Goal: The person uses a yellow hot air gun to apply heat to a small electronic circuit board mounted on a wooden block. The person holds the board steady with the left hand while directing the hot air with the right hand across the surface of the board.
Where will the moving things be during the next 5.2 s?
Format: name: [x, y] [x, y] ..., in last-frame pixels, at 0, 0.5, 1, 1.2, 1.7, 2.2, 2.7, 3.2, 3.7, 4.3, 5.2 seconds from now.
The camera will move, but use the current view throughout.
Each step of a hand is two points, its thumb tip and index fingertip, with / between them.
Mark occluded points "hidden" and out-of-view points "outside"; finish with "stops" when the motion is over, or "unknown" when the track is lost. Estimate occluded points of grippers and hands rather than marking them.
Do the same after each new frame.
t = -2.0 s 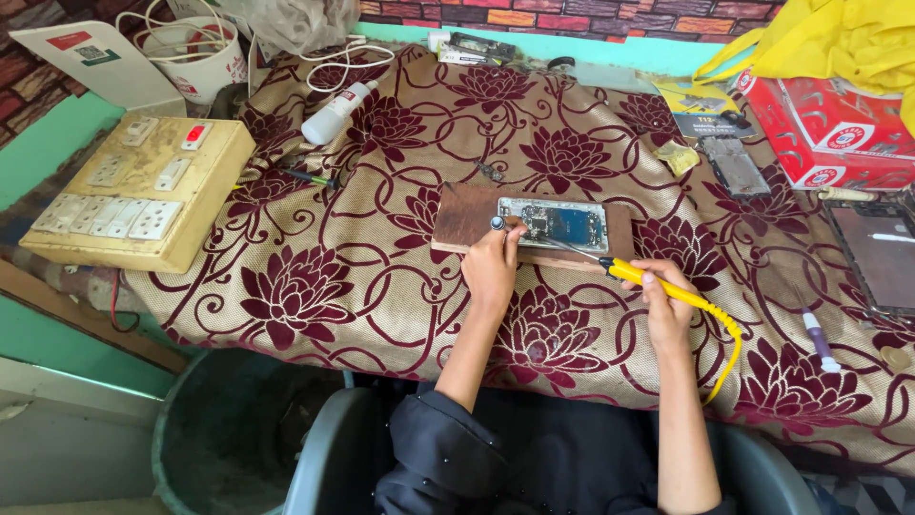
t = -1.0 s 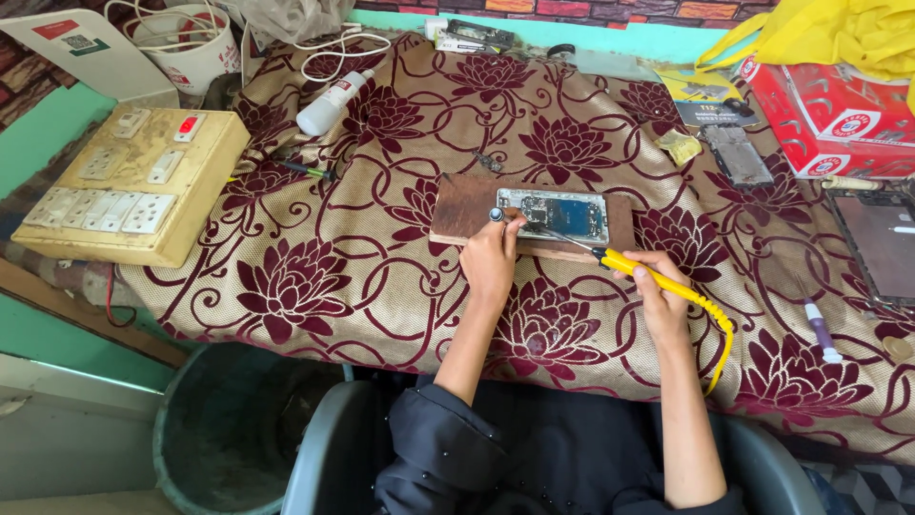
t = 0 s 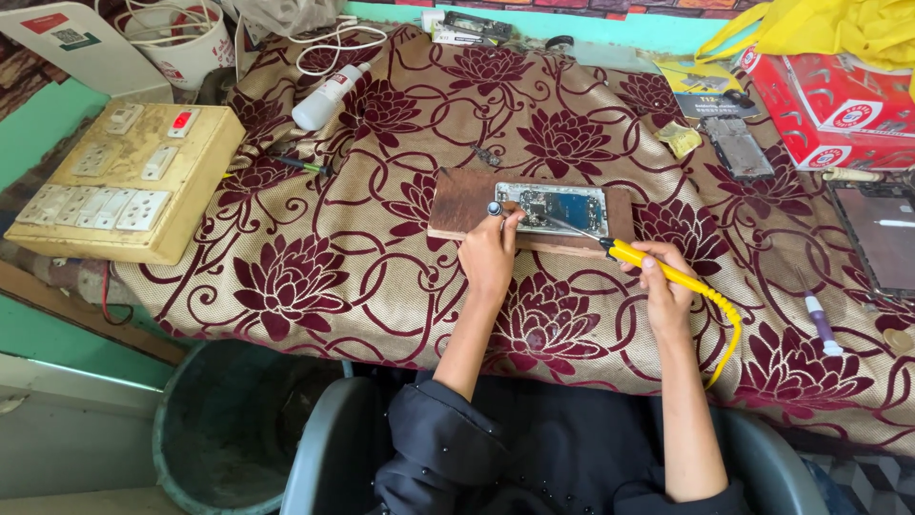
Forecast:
left hand: [520, 214]/[513, 221] [528, 216]/[529, 210] stops

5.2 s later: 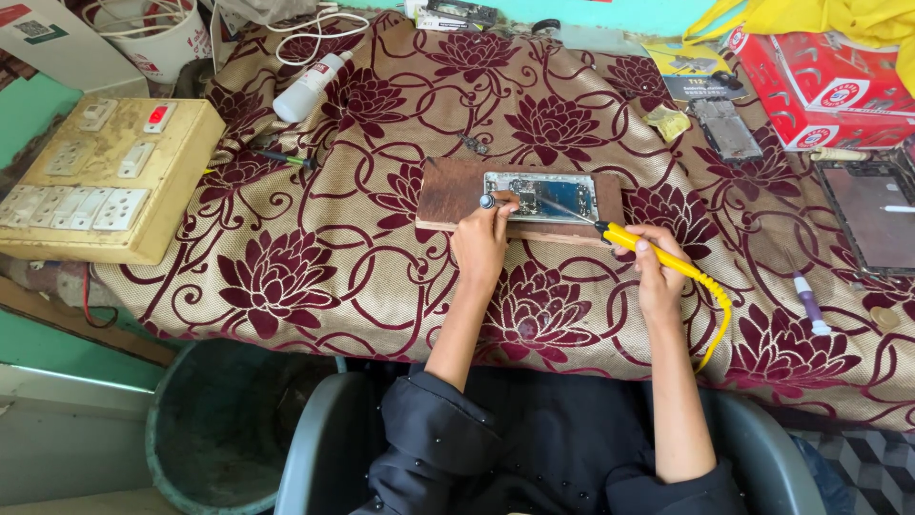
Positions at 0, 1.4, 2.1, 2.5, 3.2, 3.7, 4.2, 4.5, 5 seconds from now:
yellow soldering iron: [642, 246] [632, 241] [651, 197] [642, 210] stops
left hand: [513, 204]/[511, 201] [512, 204]/[511, 201] [510, 208]/[508, 208] [509, 205]/[505, 210] stops
right hand: [639, 238]/[629, 229] [626, 238]/[620, 223] [647, 194]/[648, 179] [638, 199]/[626, 198] [628, 205]/[620, 204] [637, 203]/[628, 204] [631, 204]/[625, 200] stops

